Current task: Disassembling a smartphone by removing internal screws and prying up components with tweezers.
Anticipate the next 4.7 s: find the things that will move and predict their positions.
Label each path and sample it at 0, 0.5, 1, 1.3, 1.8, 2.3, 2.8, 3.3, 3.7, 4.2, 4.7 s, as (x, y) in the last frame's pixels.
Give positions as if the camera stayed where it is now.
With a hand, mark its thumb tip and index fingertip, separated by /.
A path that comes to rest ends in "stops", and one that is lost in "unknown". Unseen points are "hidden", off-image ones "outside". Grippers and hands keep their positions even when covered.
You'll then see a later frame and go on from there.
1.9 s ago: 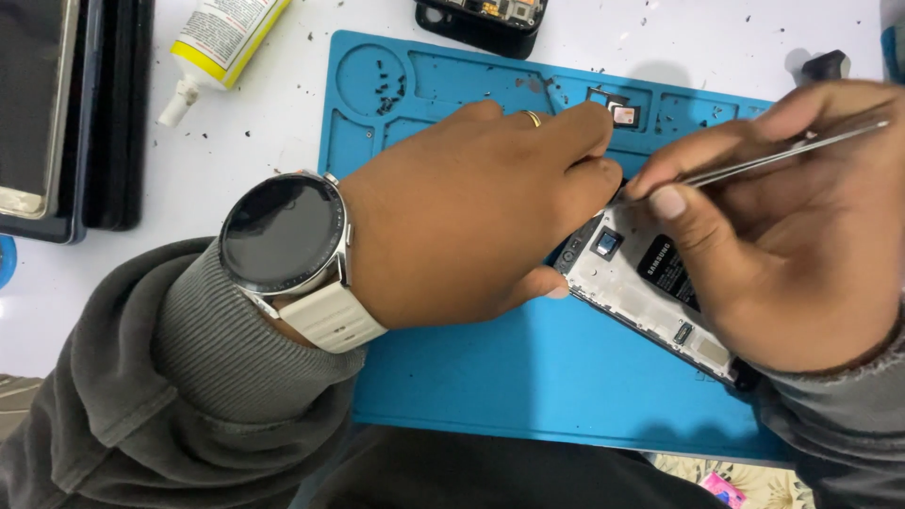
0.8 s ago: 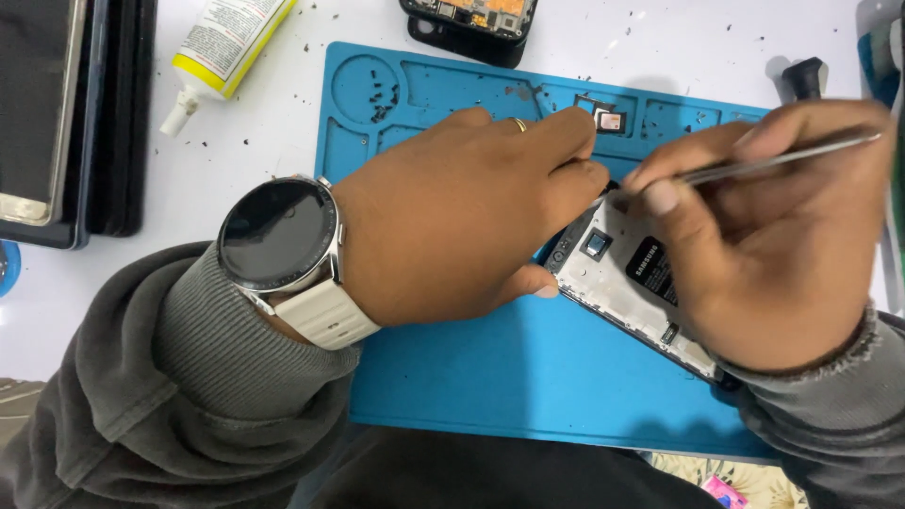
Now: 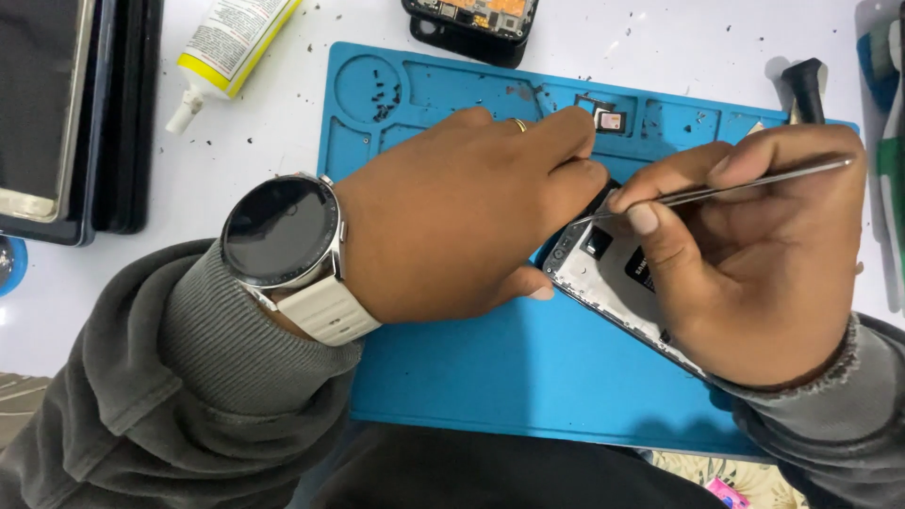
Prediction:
opened Samsung smartphone: (635, 290) (615, 293) (616, 294) (610, 295) (611, 293) (614, 291) stops
metal tweezers: (714, 192) (678, 225) (677, 224) (675, 231) (679, 226) (681, 219) stops
right hand: (637, 208)/(725, 190) (621, 249)/(687, 219) (618, 245)/(683, 214) (613, 244)/(681, 219) (613, 236)/(633, 227) (621, 238)/(688, 211) (622, 233)/(693, 204) (625, 233)/(696, 208) (626, 235)/(693, 208) (628, 233)/(705, 212) (619, 233)/(642, 225)

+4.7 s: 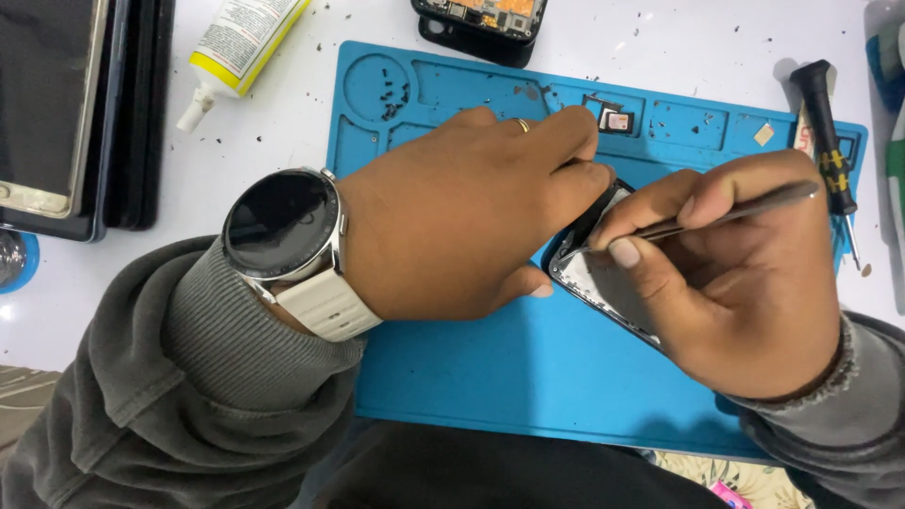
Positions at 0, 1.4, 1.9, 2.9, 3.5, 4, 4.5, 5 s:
opened Samsung smartphone: (625, 296) (618, 294) (643, 290) (653, 286) (661, 287) (661, 287) (670, 285) (670, 290)
metal tweezers: (690, 222) (687, 233) (725, 200) (762, 157) (764, 145) (760, 153) (773, 169) (796, 171)
left hand: (533, 294)/(582, 202) (535, 295)/(582, 200) (534, 294)/(587, 192) (578, 235)/(590, 189) (558, 195)/(583, 191) (554, 176)/(586, 186) (577, 249)/(573, 210) (576, 174)/(550, 181)
right hand: (626, 236)/(649, 228) (626, 238)/(639, 238) (642, 204)/(651, 220) (672, 170)/(662, 191) (674, 167)/(754, 147) (666, 175)/(709, 178) (687, 188)/(772, 156) (706, 182)/(795, 151)

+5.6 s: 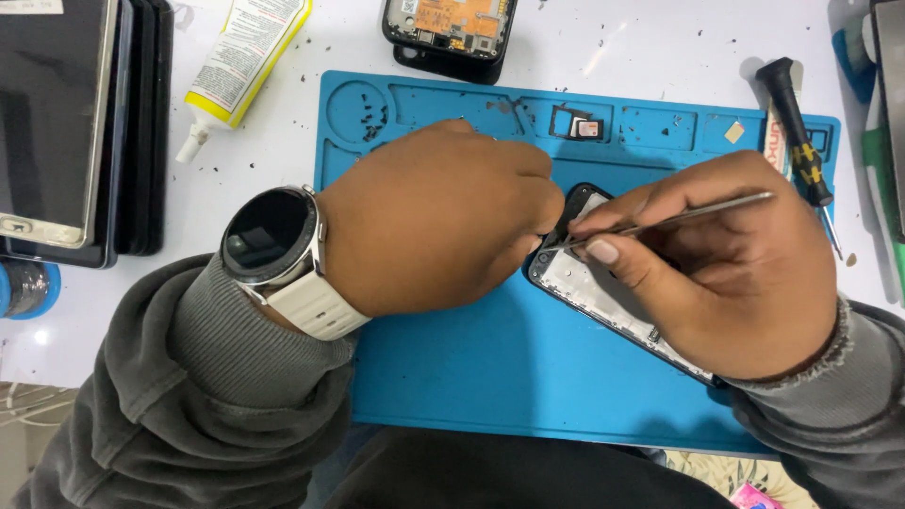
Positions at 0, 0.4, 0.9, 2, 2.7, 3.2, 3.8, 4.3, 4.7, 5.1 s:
opened Samsung smartphone: (622, 291) (622, 291) (622, 291) (640, 293) (629, 300) (629, 298) (613, 274) (603, 272) stops
metal tweezers: (659, 223) (675, 216) (883, 94) (743, 211) (669, 227) (669, 223) (721, 211) (712, 209) (723, 199) (725, 207)
left hand: (524, 226)/(505, 243) (519, 204)/(514, 213) (487, 127)/(506, 131) (540, 238)/(513, 235) (538, 244)/(511, 240) (536, 248)/(506, 243) (505, 265)/(457, 274) (505, 275)/(456, 275) (506, 274)/(457, 276) (500, 270)/(454, 275)
right hand: (605, 240)/(638, 194) (617, 225)/(670, 184) (802, 115)/(782, 96) (675, 235)/(716, 208) (632, 237)/(673, 237) (632, 240)/(664, 238) (677, 219)/(676, 207) (645, 216)/(656, 223) (637, 205)/(682, 281) (627, 217)/(655, 216)

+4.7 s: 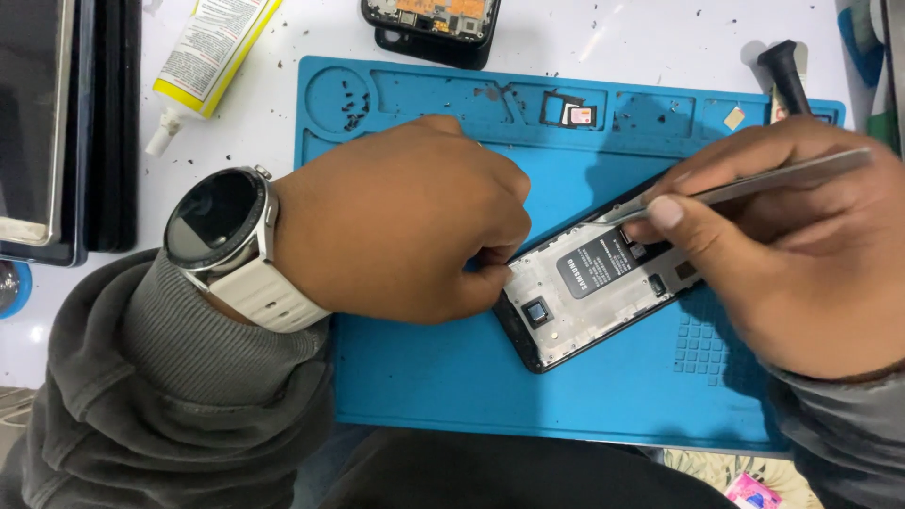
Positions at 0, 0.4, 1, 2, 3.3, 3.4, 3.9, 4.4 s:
opened Samsung smartphone: (608, 267) (606, 268) (613, 265) (599, 269) (577, 286) (580, 284) (594, 243) (592, 237)
metal tweezers: (730, 189) (732, 198) (769, 157) (722, 307) (683, 344) (688, 341) (673, 301) (685, 306)
left hand: (502, 269)/(451, 271) (496, 265)/(447, 271) (523, 281)/(508, 235) (502, 243)/(496, 244) (507, 222)/(518, 213) (510, 299)/(523, 226) (505, 236)/(550, 196) (501, 245)/(540, 196)
right hand: (638, 196)/(686, 276) (628, 209)/(657, 208) (797, 144)/(786, 138) (674, 334)/(658, 317) (649, 400)/(597, 345) (652, 390)/(600, 344) (647, 335)/(624, 293) (649, 347)/(611, 300)

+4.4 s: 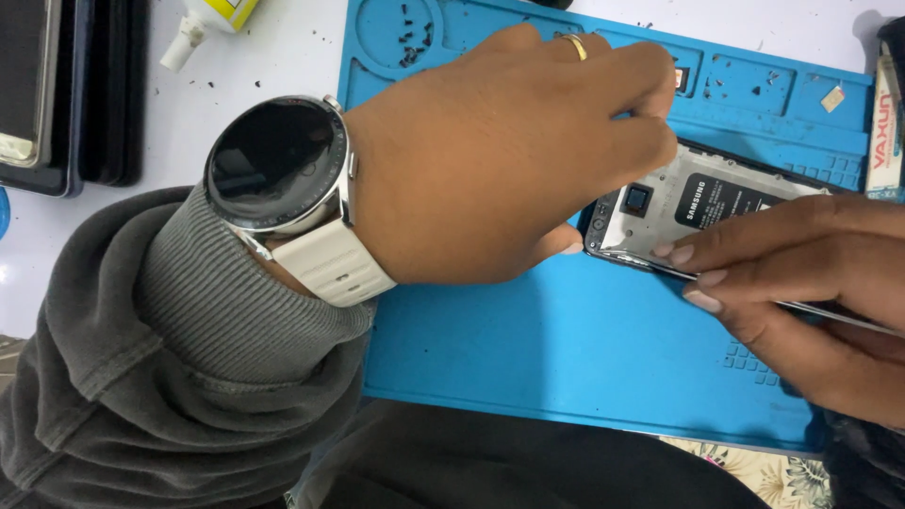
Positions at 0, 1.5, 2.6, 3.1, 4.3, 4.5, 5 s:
opened Samsung smartphone: (700, 212) (716, 209) (740, 221) stops
metal tweezers: (775, 298) (677, 274) (729, 273) (749, 274) (716, 276) (709, 272) (668, 268)
left hand: (562, 216)/(629, 161) (564, 239)/(635, 161) (567, 242)/(649, 158) (564, 241)/(647, 157) (562, 241)/(641, 167) (559, 242)/(633, 169) (568, 240)/(648, 170)
right hand: (723, 339)/(686, 286) (750, 344)/(687, 294) (796, 325)/(724, 271) (759, 281)/(735, 262) (754, 281)/(734, 280) (725, 279)/(707, 266) (741, 269)/(711, 265)

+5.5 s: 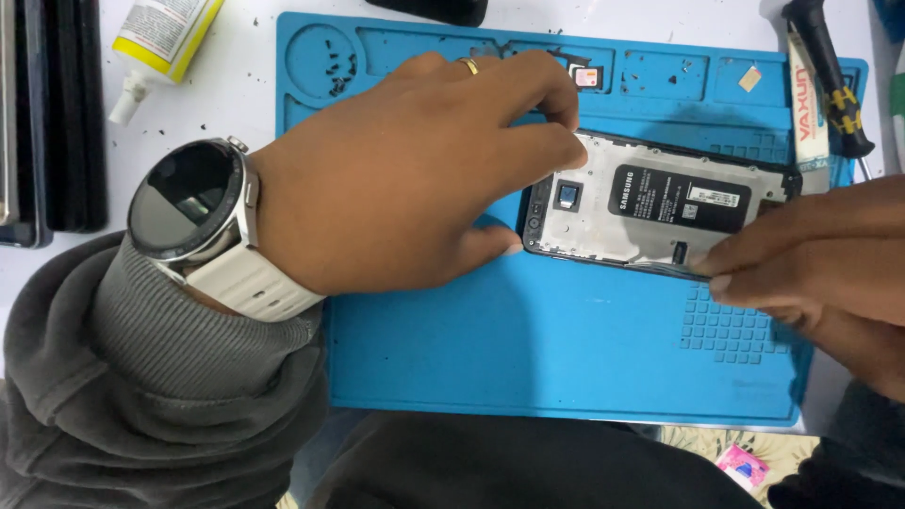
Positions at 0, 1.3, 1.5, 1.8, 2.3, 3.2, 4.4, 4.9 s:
metal tweezers: (700, 279) (797, 202) hidden hidden hidden hidden (832, 304) (738, 280)
left hand: (506, 237)/(559, 161) (517, 238)/(607, 170) (512, 235)/(598, 180) (511, 234)/(596, 170) (510, 231)/(587, 169) (529, 241)/(593, 160) (528, 233)/(595, 145) (526, 235)/(596, 140)
right hand: (782, 346)/(696, 286) (827, 218)/(851, 238) unknown

